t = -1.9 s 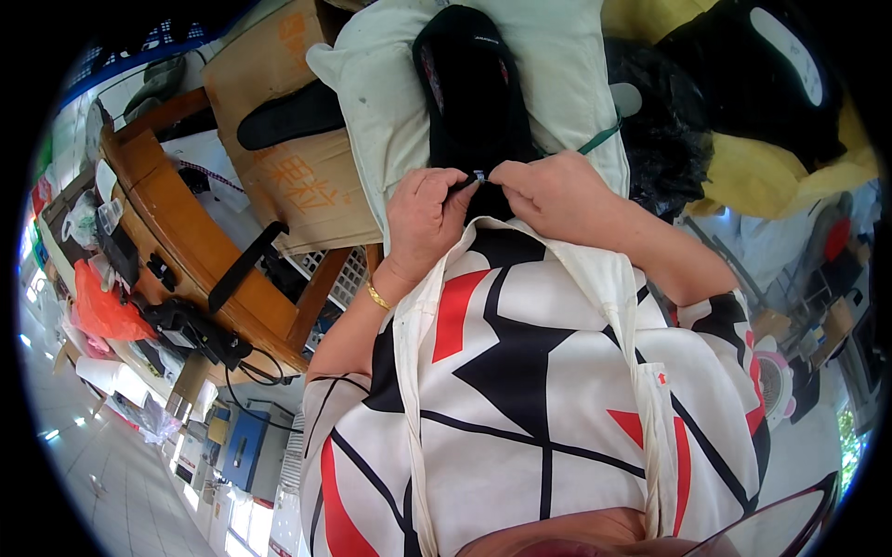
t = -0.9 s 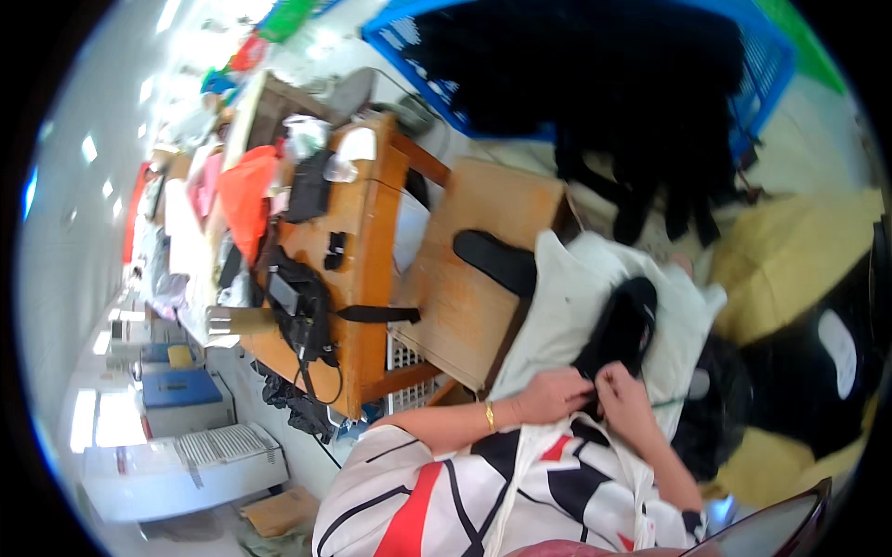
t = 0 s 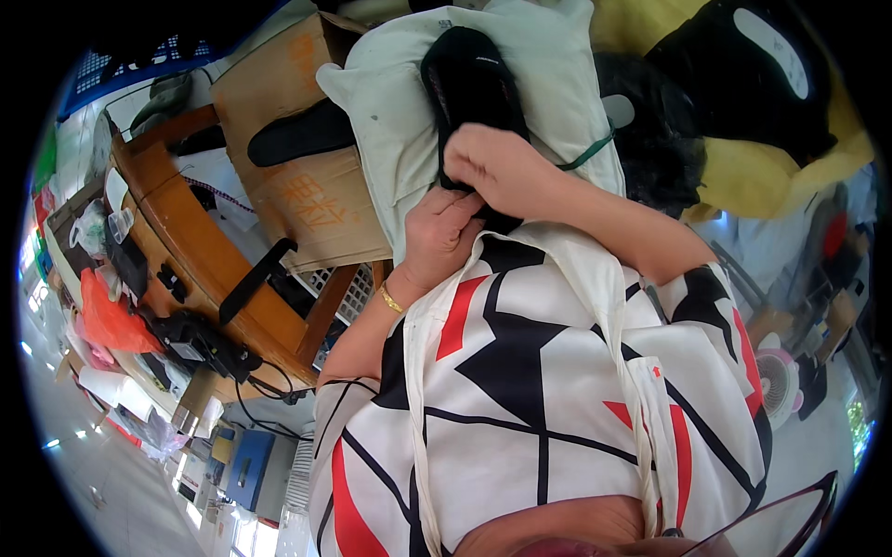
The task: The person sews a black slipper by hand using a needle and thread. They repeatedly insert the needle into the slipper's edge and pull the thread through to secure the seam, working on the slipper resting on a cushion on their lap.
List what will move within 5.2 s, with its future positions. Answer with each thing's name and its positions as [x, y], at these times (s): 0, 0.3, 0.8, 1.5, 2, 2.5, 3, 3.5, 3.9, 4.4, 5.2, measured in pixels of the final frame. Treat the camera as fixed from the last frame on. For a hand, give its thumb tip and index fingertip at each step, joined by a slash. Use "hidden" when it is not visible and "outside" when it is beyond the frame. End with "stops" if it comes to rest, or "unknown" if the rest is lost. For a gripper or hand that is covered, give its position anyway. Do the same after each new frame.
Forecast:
black cloth slipper: [477, 118] [469, 134] [476, 148] [475, 135] [461, 125] [399, 151] [419, 139] [410, 141] [411, 143] [411, 141] [420, 137]
sewing needle with black thread: hidden [463, 119] [435, 69] [510, 62] [570, 63] [542, 77] [437, 82] [383, 78] [383, 80] [403, 78] [437, 76]
left hand: [476, 216]/[481, 198] [479, 207]/[476, 189] [479, 203]/[476, 190] [475, 185]/[468, 188] [451, 195]/[429, 181] [332, 104]/[343, 75] [367, 116]/[369, 141] [383, 130]/[366, 127] [396, 132]/[381, 137] [370, 109]/[366, 125] [377, 104]/[372, 117]
right hand: [455, 162]/[460, 163] [467, 112]/[470, 135] [449, 90]/[444, 102] [481, 43]/[455, 55] [594, 4]/[569, 9] [554, 42]/[540, 29] [446, 85]/[441, 66] [408, 118]/[396, 107] [409, 118]/[399, 109] [432, 129]/[456, 117] [443, 50]/[443, 67]

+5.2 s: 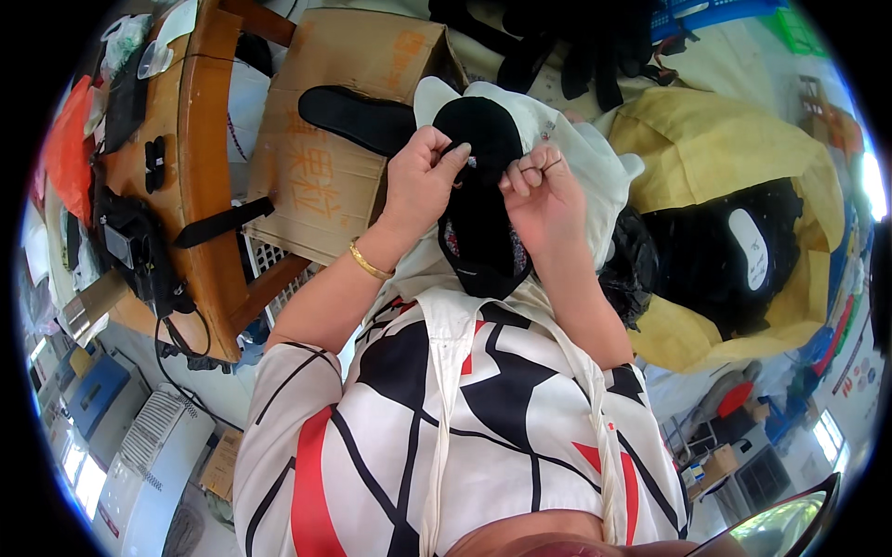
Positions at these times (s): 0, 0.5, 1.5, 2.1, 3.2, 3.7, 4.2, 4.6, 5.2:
sewing needle with black thread: [537, 167] [542, 208] [497, 213] [476, 165] [476, 161] [470, 155] [476, 148] [540, 157] [620, 177]
right hand: [555, 153]/[546, 164] [561, 190]/[555, 201] [504, 233]/[502, 222] [491, 186]/[487, 180] [492, 177]/[492, 174] [489, 179]/[492, 174] [488, 160]/[493, 148] [498, 131]/[499, 134] [645, 163]/[638, 160]

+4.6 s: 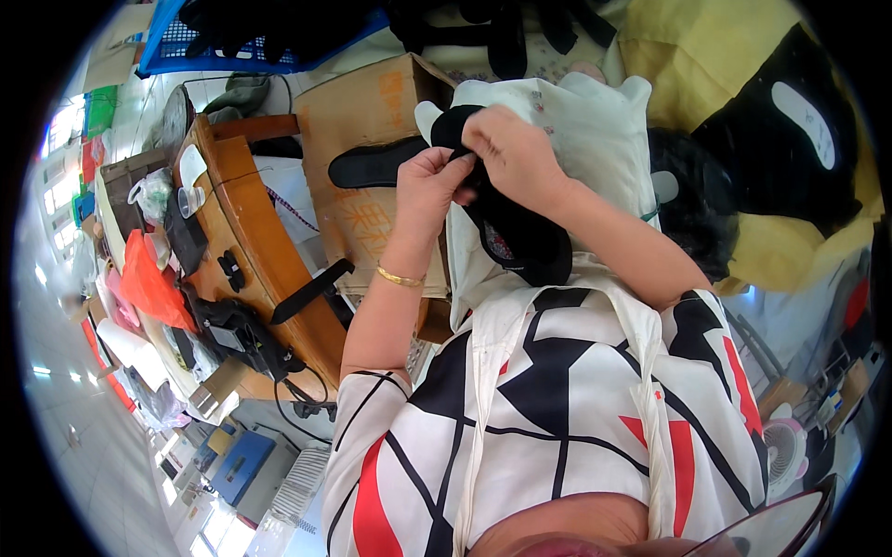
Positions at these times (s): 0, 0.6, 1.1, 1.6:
sewing needle with black thread: [526, 133] [614, 110] [518, 124] hidden
left hand: [469, 157]/[468, 164] [474, 153]/[463, 165] [466, 172]/[453, 181] [492, 190]/[494, 170]
right hand: [474, 131]/[478, 133] [629, 84]/[621, 84] [523, 141]/[522, 135] [532, 137]/[539, 137]

